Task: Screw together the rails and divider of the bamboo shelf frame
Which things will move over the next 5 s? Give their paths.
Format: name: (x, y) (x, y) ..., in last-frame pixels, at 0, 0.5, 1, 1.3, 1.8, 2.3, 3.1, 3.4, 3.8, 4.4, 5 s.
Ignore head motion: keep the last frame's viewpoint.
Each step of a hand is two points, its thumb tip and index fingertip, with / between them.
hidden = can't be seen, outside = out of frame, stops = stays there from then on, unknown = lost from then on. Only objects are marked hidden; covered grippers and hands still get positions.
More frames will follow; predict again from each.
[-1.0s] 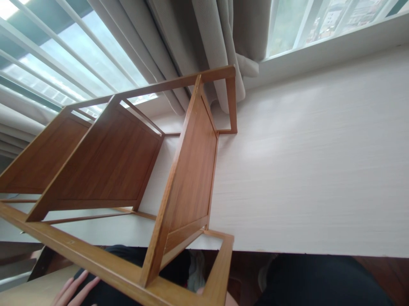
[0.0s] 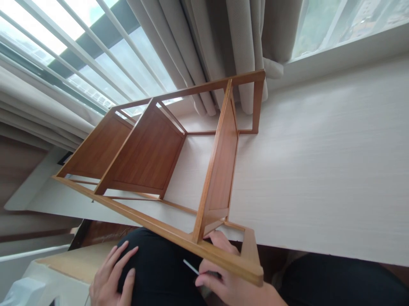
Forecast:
silver L-shaped hex key: (191, 267) (192, 263) (193, 264) (184, 286) (191, 266) (192, 263) (217, 236) (249, 227) (231, 284) (206, 305) outside
left hand: (132, 269)/(136, 250) (132, 270)/(135, 251) (135, 268)/(138, 250) (133, 270)/(137, 251) (131, 273)/(136, 254) (130, 273)/(136, 254) (131, 274)/(136, 253) (132, 275)/(137, 255) (141, 280)/(146, 258) outside outside/(154, 284)
right hand: (195, 287)/(200, 277) (196, 279)/(198, 279) (198, 283)/(203, 280) (191, 305)/(198, 296) (197, 278)/(200, 277) (197, 274)/(201, 273) (221, 246)/(222, 250) (252, 236)/(252, 238) (231, 293)/(235, 304) outside outside

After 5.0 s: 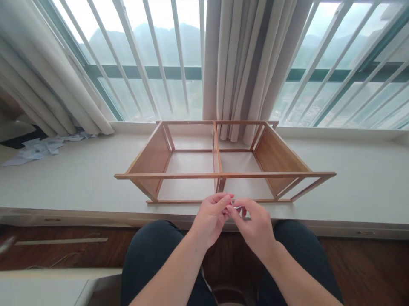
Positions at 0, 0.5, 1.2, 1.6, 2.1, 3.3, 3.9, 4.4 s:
silver L-shaped hex key: (234, 206) (227, 194) (224, 192) stops
left hand: (232, 196)/(232, 197) (227, 184)/(231, 189) (225, 183)/(227, 187) (225, 182)/(226, 185) (225, 182)/(226, 186) (226, 181)/(226, 186) (225, 181)/(223, 187) (226, 184)/(225, 191)
right hand: (230, 207)/(232, 211) (226, 199)/(228, 199) (222, 197)/(225, 199) (220, 195)/(223, 198) (225, 196)/(223, 201) (228, 190)/(222, 200) (226, 192)/(223, 198) (225, 193)/(222, 202)

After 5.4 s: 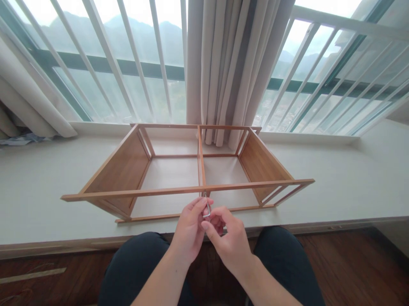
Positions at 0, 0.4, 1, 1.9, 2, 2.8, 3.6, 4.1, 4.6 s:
silver L-shaped hex key: (208, 210) (209, 211) (208, 210) (206, 209) (207, 209) (208, 208) (222, 212) (222, 251) hidden
left hand: (210, 198)/(211, 203) (210, 199)/(211, 205) (208, 198)/(211, 203) (208, 198)/(210, 202) (208, 198)/(210, 202) (209, 196)/(212, 201) (228, 205)/(221, 216) (267, 183)/(265, 174) (241, 178)/(242, 176)
right hand: (204, 223)/(207, 221) (204, 221)/(208, 221) (203, 218)/(208, 220) (209, 213)/(205, 221) (209, 215)/(205, 221) (212, 211)/(205, 220) (230, 217)/(222, 231) (230, 263)/(233, 265) (221, 289)/(226, 286)

